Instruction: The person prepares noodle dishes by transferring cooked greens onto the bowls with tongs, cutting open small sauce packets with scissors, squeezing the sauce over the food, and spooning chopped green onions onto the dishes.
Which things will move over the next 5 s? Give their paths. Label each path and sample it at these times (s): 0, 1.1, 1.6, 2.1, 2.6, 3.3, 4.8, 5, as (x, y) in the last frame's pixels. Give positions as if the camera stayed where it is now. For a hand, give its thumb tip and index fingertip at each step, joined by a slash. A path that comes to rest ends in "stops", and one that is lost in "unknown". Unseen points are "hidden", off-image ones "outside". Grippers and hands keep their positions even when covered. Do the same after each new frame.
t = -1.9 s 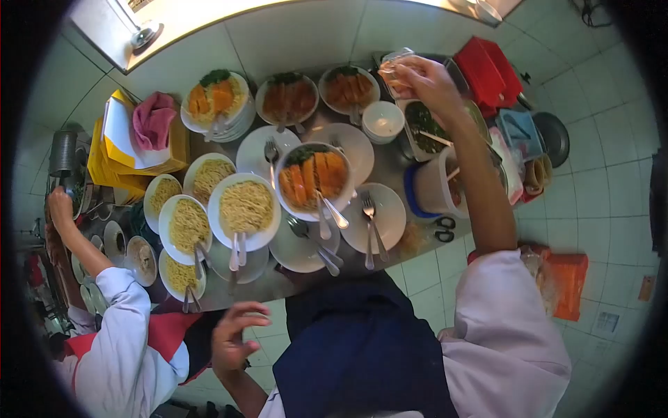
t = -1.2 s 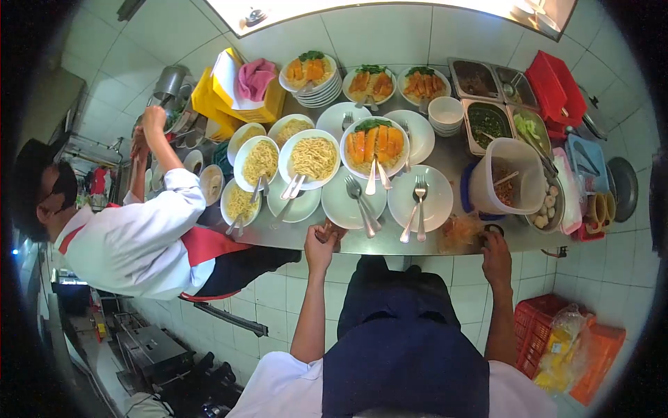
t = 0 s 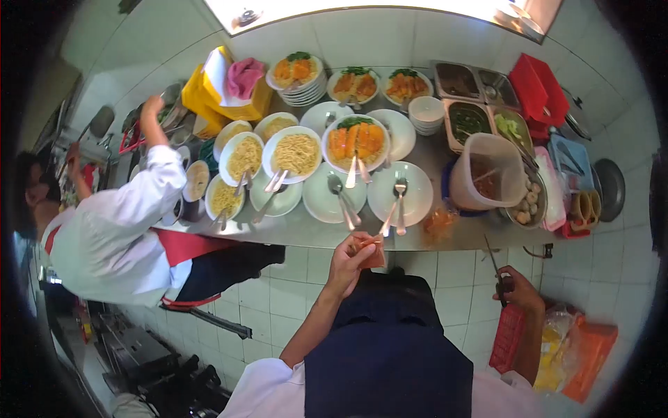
small red sauce packet: (372, 253) (418, 245) (412, 219) (327, 84) (319, 53) (366, 69) (314, 57) (305, 54)
black-handled scissors: (498, 274) (485, 253) (472, 230) hidden hidden hidden hidden hidden
left hand: (372, 248)/(370, 238) (430, 249)/(420, 232) (414, 228)/(417, 217) (311, 77)/(313, 65) (267, 77)/(269, 73) (276, 78)/(276, 74) (272, 65)/(261, 59) (201, 104)/(196, 102)
right hand: (491, 297)/(495, 276) (473, 264)/(486, 250) (468, 236)/(475, 218) (340, 78)/(329, 79) (326, 55)/(321, 48) (371, 70)/(369, 63) (317, 55)/(319, 49) (311, 54)/(310, 47)

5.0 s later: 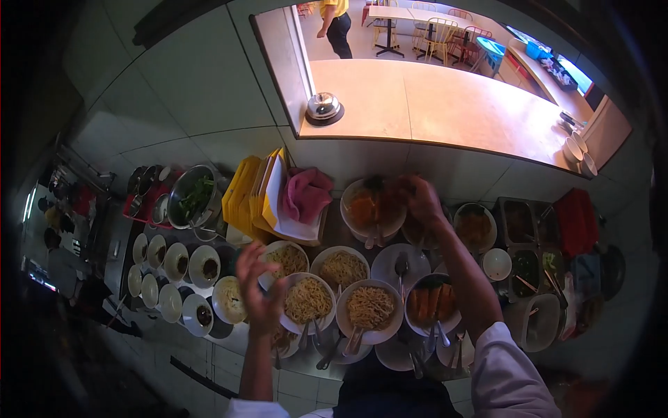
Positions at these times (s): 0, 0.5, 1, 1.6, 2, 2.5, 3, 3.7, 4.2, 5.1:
small red sauce packet: (394, 190) (360, 191) (375, 190) (372, 192) (376, 189) (380, 190) (442, 215) hidden hidden hidden
small metal garnish spoon: (526, 284) (526, 284) (526, 284) (526, 284) (526, 284) (526, 284) (526, 284) (526, 284) (515, 275) (516, 232)
left hand: (287, 280)/(273, 266) (204, 365)/(207, 358) (211, 392)/(216, 386) (338, 401)/(343, 394) (344, 391)/(347, 385) (352, 386)/(353, 379) (367, 406)/(364, 398) outside/(413, 417) (502, 362)/(507, 349) outside
right hand: (401, 193)/(400, 182) (362, 186)/(362, 184) (382, 192)/(379, 185) (378, 195)/(373, 191) (382, 194)/(379, 184) (384, 196)/(380, 187) (453, 220)/(444, 211) (538, 366)/(537, 362) (520, 278)/(522, 274) (519, 239)/(516, 238)

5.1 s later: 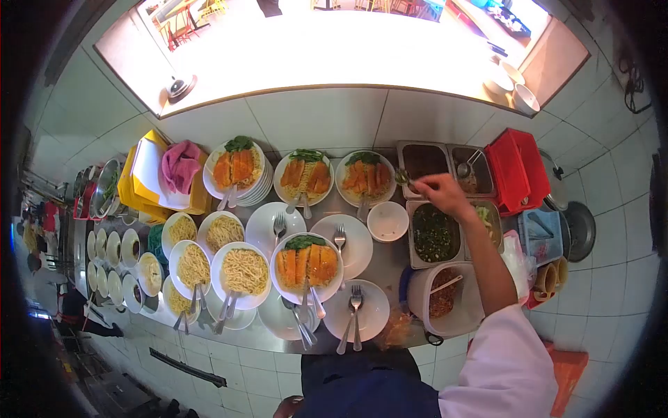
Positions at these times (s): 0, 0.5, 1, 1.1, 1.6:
small metal garnish spoon: (408, 181) (388, 162) (381, 159) (379, 161) (386, 163)
left hand: (297, 397)/(294, 392) (283, 385)/(284, 381) stops
right hand: (416, 189)/(416, 188) (396, 166)/(396, 165) (387, 166)/(388, 163) (383, 165)/(384, 162) (397, 168)/(398, 166)

